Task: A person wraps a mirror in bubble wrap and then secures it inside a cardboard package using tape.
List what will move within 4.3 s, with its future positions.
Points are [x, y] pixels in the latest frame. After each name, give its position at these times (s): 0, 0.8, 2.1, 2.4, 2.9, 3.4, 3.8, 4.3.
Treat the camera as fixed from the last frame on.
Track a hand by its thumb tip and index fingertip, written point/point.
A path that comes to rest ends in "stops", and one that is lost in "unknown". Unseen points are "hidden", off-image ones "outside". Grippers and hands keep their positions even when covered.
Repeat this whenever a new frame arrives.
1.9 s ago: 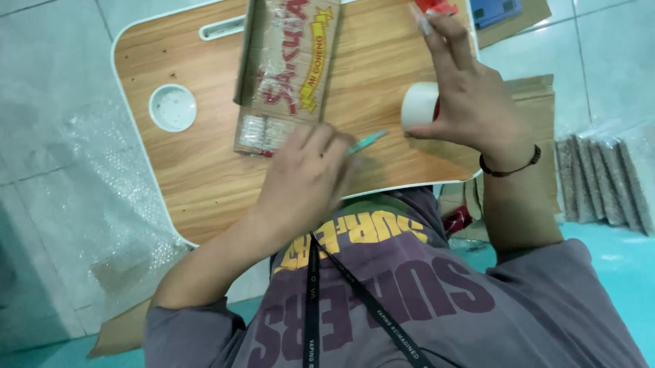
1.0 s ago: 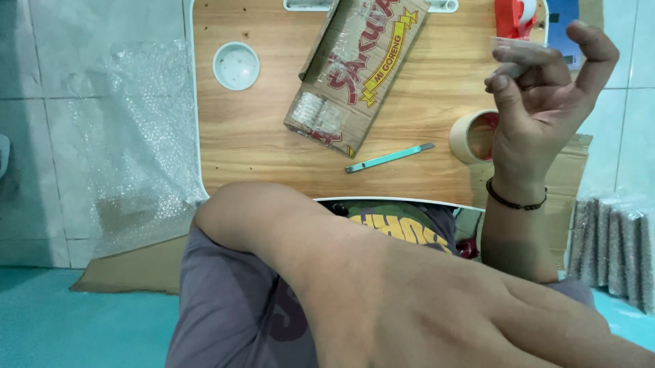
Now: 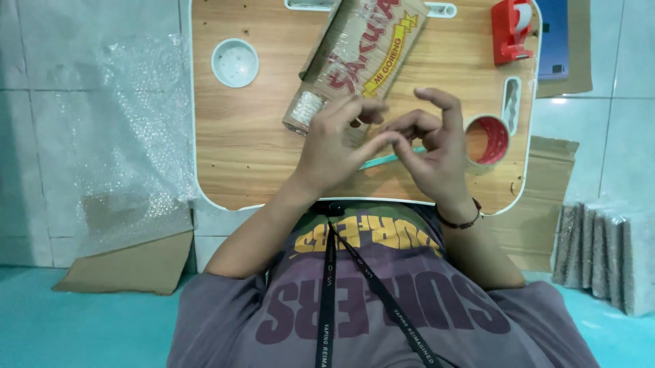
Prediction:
cardboard package with Sakura print: [356, 63] [373, 65] [388, 58] [392, 58] [391, 52] [397, 52] [394, 51] [381, 23]
strip of clear tape: [385, 125] [426, 121] [440, 85] [402, 79] [391, 75] [397, 71] [368, 58] hidden
left hand: [395, 136]/[387, 105] [345, 108]/[317, 71] [367, 73]/[378, 44] [359, 88]/[379, 72] [375, 73]/[378, 72] [375, 67]/[378, 66] [340, 35]/[345, 32] [326, 42]/outside
right hand: [389, 133]/[421, 90] [426, 113]/[431, 104] [444, 101]/[452, 80] [408, 111]/[406, 72] [395, 85]/[414, 41] [414, 77]/[434, 50] [391, 103]/[403, 78] [410, 59]/[401, 44]

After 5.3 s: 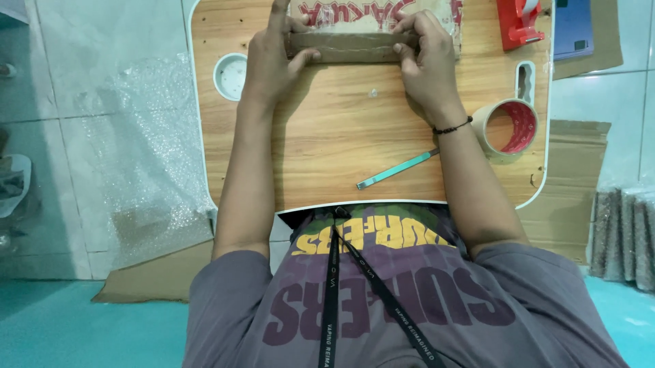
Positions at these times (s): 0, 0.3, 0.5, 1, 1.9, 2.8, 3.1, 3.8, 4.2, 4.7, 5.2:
cardboard package with Sakura print: [370, 20] [368, 23] [371, 22] [368, 33] [363, 24] [338, 66] [339, 70] [335, 73] [334, 76] [329, 80] [316, 78]
left hand: [320, 54]/outside [314, 49]/outside [317, 58]/outside [326, 80]/[333, 13] [325, 64]/[301, 12] [336, 27]/outside [323, 16]/outside outside/[304, 1] [321, 15]/outside [346, 46]/outside [336, 77]/[317, 24]
right hand: [404, 49]/[396, 35] [372, 67]/[387, 20] [371, 67]/[375, 37] [373, 73]/[377, 64] [374, 59]/[382, 6] [335, 65]/[387, 8] [337, 67]/outside [345, 81]/outside [344, 76]/outside [343, 57]/outside [332, 87]/[365, 18]

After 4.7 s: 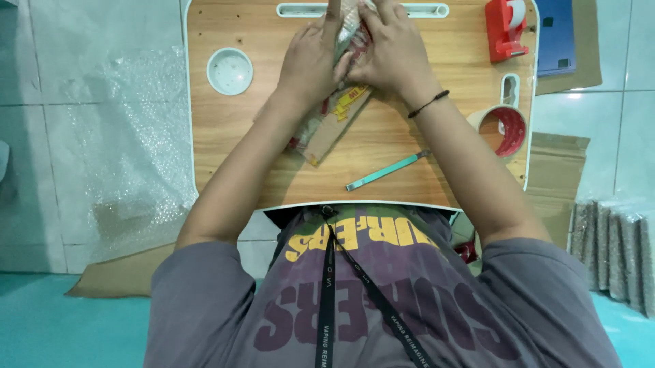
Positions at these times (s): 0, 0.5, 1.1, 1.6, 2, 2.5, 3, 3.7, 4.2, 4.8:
cardboard package with Sakura print: [330, 84] [317, 81] [317, 93] [319, 94] [315, 98] stops
strip of clear tape: hidden [348, 30] [353, 48] [330, 45] [340, 58] [356, 74] [320, 67] [351, 144] [358, 148] [357, 112]
left hand: [348, 50]/outside [337, 81]/[324, 27] [326, 84]/[333, 46] [331, 100]/[309, 39] [322, 100]/[319, 61] [336, 104]/[337, 69] [315, 109]/[306, 68] [331, 167]/[341, 125] [355, 155]/[351, 139] [338, 111]/[334, 114]
right hand: [345, 62]/[358, 3] [332, 91]/[371, 25] [383, 106]/[388, 93] [371, 114]/[358, 66] [359, 121]/[358, 73] [357, 122]/[353, 81] [351, 122]/[344, 80] [372, 160]/[370, 123] [369, 140]/[361, 130] [376, 102]/[379, 100]

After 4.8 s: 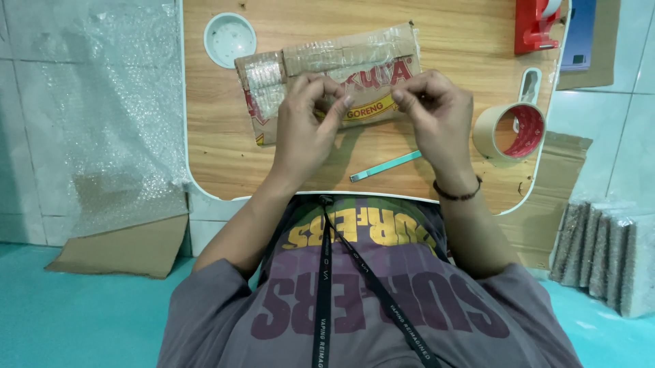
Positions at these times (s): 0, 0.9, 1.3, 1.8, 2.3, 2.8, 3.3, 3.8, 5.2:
cardboard package with Sakura print: [330, 84] [330, 84] [330, 84] [330, 84] [342, 90] [373, 90] [351, 49] [391, 16] [408, 16]
strip of clear tape: [370, 100] [366, 66] [366, 53] [350, 22] [287, 47] [272, 72] [222, 76] [253, 67] [373, 34]
left hand: [350, 98]/[346, 100] [342, 73]/[336, 61] [336, 57]/[333, 58] [316, 30]/[310, 26] [275, 63]/[259, 38] [262, 63]/[228, 30] [194, 68]/[142, 31] [245, 81]/[223, 50] [339, 35]/[335, 32]
right hand: [391, 90]/[394, 88] [395, 59]/[401, 45] [396, 45]/[399, 47] [408, 45]/[423, 26] [371, 71]/[385, 37] [364, 81]/[386, 32] [302, 49]/outside [391, 37]/[370, 31] [403, 42]/[405, 36]

